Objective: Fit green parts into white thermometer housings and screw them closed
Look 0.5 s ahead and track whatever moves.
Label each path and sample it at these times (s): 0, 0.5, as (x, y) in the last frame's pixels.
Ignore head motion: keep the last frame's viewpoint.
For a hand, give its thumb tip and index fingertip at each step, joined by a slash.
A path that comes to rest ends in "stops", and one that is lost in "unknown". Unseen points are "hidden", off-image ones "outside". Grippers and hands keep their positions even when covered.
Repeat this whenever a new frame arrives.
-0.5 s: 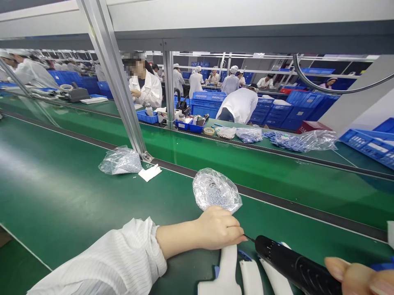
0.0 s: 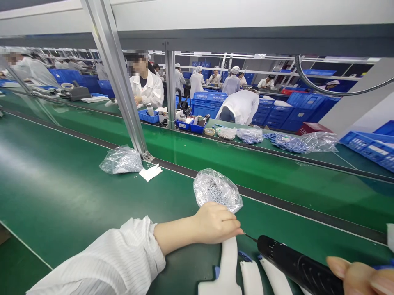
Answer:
white thermometer housing: (227, 275) (226, 258)
left hand: (241, 230)/(234, 223) (221, 288)/(227, 285)

